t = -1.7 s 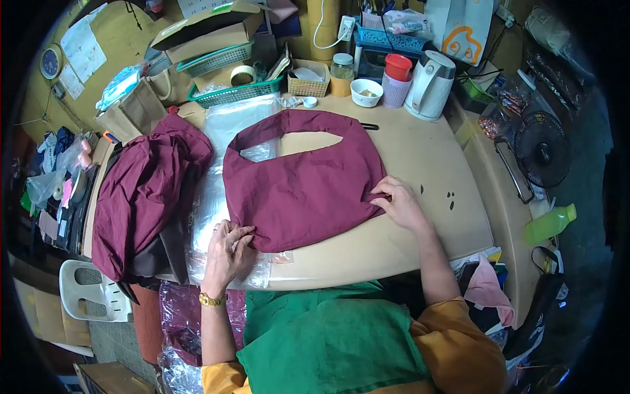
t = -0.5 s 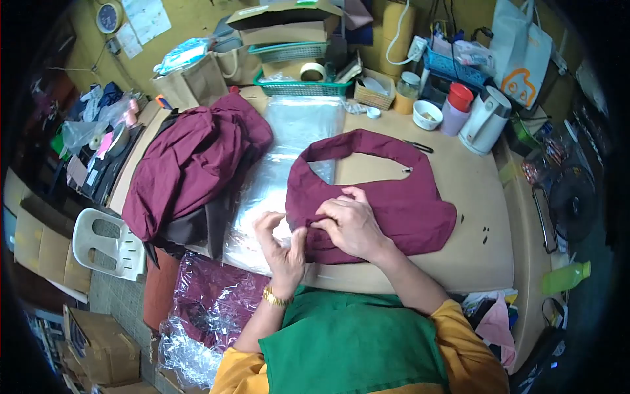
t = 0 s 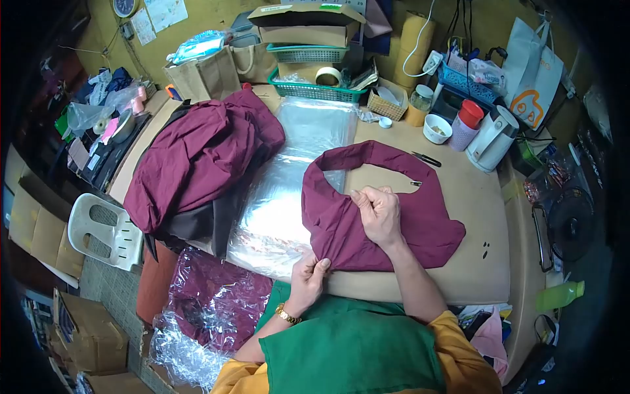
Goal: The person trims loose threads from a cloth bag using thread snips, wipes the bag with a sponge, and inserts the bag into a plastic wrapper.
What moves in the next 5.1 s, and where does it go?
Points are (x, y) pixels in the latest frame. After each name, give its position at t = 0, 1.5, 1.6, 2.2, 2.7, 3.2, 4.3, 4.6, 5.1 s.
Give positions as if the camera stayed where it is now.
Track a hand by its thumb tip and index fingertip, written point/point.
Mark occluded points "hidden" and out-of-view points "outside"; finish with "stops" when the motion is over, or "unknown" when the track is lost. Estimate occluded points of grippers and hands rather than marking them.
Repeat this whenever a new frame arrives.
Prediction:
maroon cloth shoulder bag: (379, 225) (375, 231) (373, 231) (372, 231) (359, 225) (356, 221) (358, 225) (360, 225) (367, 219)
left hand: (325, 257)/(324, 268) (315, 257)/(313, 249) (315, 256)/(313, 249) (301, 246)/(300, 241) (259, 230)/(257, 231) (397, 226)/(394, 223) (409, 230)/(408, 227) (405, 212)/(401, 214) (410, 194)/(407, 185)
right hand: (350, 194)/(360, 208) (330, 253)/(330, 249) (329, 253)/(328, 248) (346, 253)/(353, 244) (429, 211)/(426, 213) (429, 219)/(420, 224) (407, 235)/(420, 233) (427, 230)/(431, 237) (427, 246)/(416, 257)

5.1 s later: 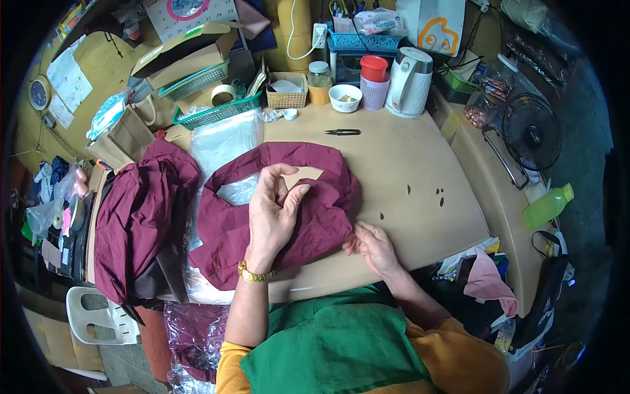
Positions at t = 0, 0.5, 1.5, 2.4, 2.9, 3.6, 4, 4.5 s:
maroon cloth shoulder bag: (276, 225) (271, 225) (289, 224) (310, 226) (311, 215) (301, 211) (295, 211) (302, 235)
left hand: (304, 185)/(296, 178) (308, 205)/(303, 197) (221, 256)/(221, 256) (257, 266)/(214, 225) (252, 254)/(233, 227) (242, 262)/(242, 257) (269, 238)/(249, 207) (268, 262)/(247, 235)
right hand: (358, 224)/(351, 238) (342, 223)/(340, 227) (351, 196)/(353, 193) (334, 232)/(328, 183) (365, 211)/(361, 178) (392, 216)/(393, 215) (327, 210)/(331, 189) (347, 234)/(352, 201)

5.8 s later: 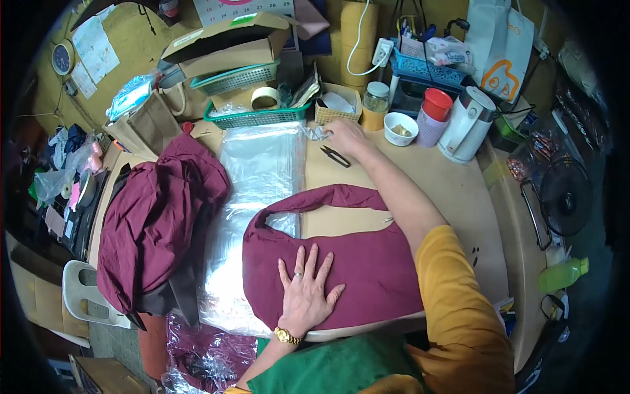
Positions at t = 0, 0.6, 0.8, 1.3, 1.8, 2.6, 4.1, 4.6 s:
maroon cloth shoulder bag: (335, 271) (335, 271) (335, 271) (335, 271) (335, 271) (337, 284) (335, 282) (338, 290)
small white wiping sponge: (316, 132) (323, 119) (333, 126) (340, 174) (348, 252) (323, 263) (353, 259) (345, 257)
right hand: (331, 142)/(326, 140) (327, 121)/(327, 119) (337, 125)/(337, 121) (334, 124)/(333, 124) (354, 253)/(355, 250) (332, 264)/(330, 262) (355, 260)/(353, 256) (350, 253)/(349, 252)

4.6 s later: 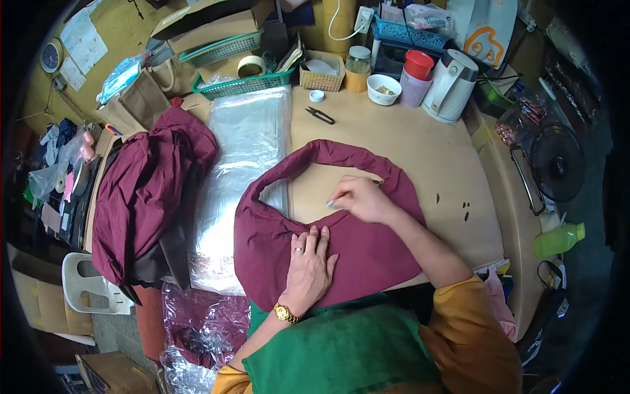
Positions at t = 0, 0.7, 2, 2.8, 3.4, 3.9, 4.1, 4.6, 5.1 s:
maroon cloth shoulder bag: (328, 246) (329, 250) (330, 247) (343, 252) (348, 256) (347, 256) (348, 256) (347, 257) (315, 251)
small white wiping sponge: (331, 204) (336, 221) (323, 223) (322, 218) (278, 202) (298, 207) (277, 198) (279, 202) (356, 188)
left hand: (335, 256)/(324, 228) (334, 256)/(323, 230) (328, 251)/(324, 228) (287, 217)/(272, 192) (282, 231)/(277, 194) (284, 224)/(276, 192) (284, 228)/(275, 194) (282, 227)/(273, 193) (365, 230)/(364, 216)
right hand: (337, 202)/(335, 201) (338, 220)/(337, 220) (331, 224)/(331, 222) (324, 219)/(327, 218) (283, 203)/(285, 203) (302, 210)/(305, 210) (284, 203)/(290, 204) (286, 202)/(291, 204) (359, 180)/(361, 180)

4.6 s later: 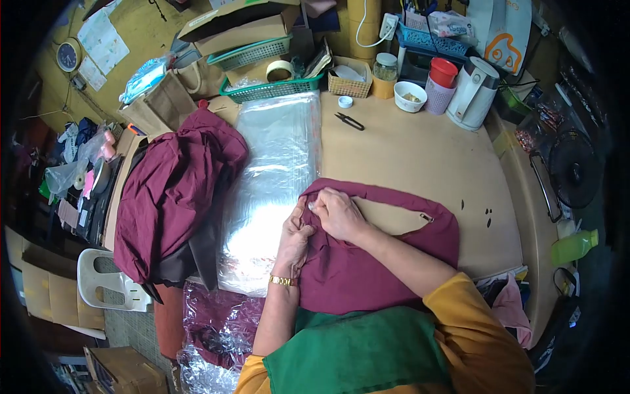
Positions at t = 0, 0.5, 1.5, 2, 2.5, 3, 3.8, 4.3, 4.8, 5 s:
maroon cloth shoulder bag: (372, 261) (347, 259) (328, 261) (330, 261) (327, 262) (328, 262) (357, 256) (358, 258) (364, 264) (359, 253)
small white wiping sponge: (312, 206) (383, 191) (371, 199) (369, 189) (367, 206) (364, 203) (361, 112) stops
left hand: (314, 230)/(304, 197) (396, 234)/(395, 221) (368, 241)/(372, 216) (367, 239)/(367, 214) (367, 240)/(368, 217) (369, 242)/(371, 218) (288, 202)/(281, 194) (260, 209)/(260, 206) (260, 229)/(260, 225) (261, 185)/(258, 181)
right hand: (319, 205)/(324, 208) (390, 186)/(392, 186) (376, 198)/(377, 199) (370, 191)/(374, 192) (367, 203)/(369, 203) (363, 201)/(365, 201) (386, 235)/(394, 228) (418, 187)/(419, 183) (438, 199)/(438, 198) (431, 200)/(431, 192)

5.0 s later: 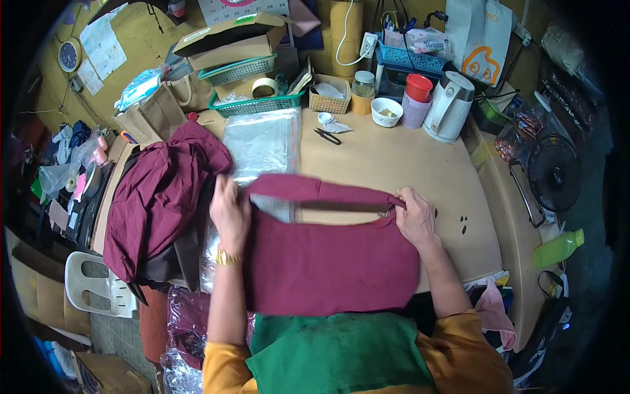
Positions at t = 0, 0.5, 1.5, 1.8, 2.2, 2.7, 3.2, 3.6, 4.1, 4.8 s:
maroon cloth shoulder bag: (330, 256) (280, 215) (282, 233) (284, 234) (286, 232) (291, 231) (298, 221) (306, 212) (304, 207) (338, 224)
left hand: (241, 192)/(238, 188) (332, 189)/(347, 181) (345, 204)/(330, 212) (340, 196)/(333, 212) (344, 241)/(323, 241) (345, 261)/(331, 255) (344, 226)/(328, 231) (358, 251)/(341, 253) (350, 230)/(346, 231) (330, 238)/(314, 217)
right hand: (400, 207)/(400, 199) (375, 206)/(361, 208) (356, 209)/(342, 214) (361, 214)/(345, 216) (352, 215)/(343, 213) (358, 204)/(351, 198) (349, 218)/(341, 212) (370, 192)/(359, 194) (368, 217)/(357, 214) (394, 225)/(404, 203)

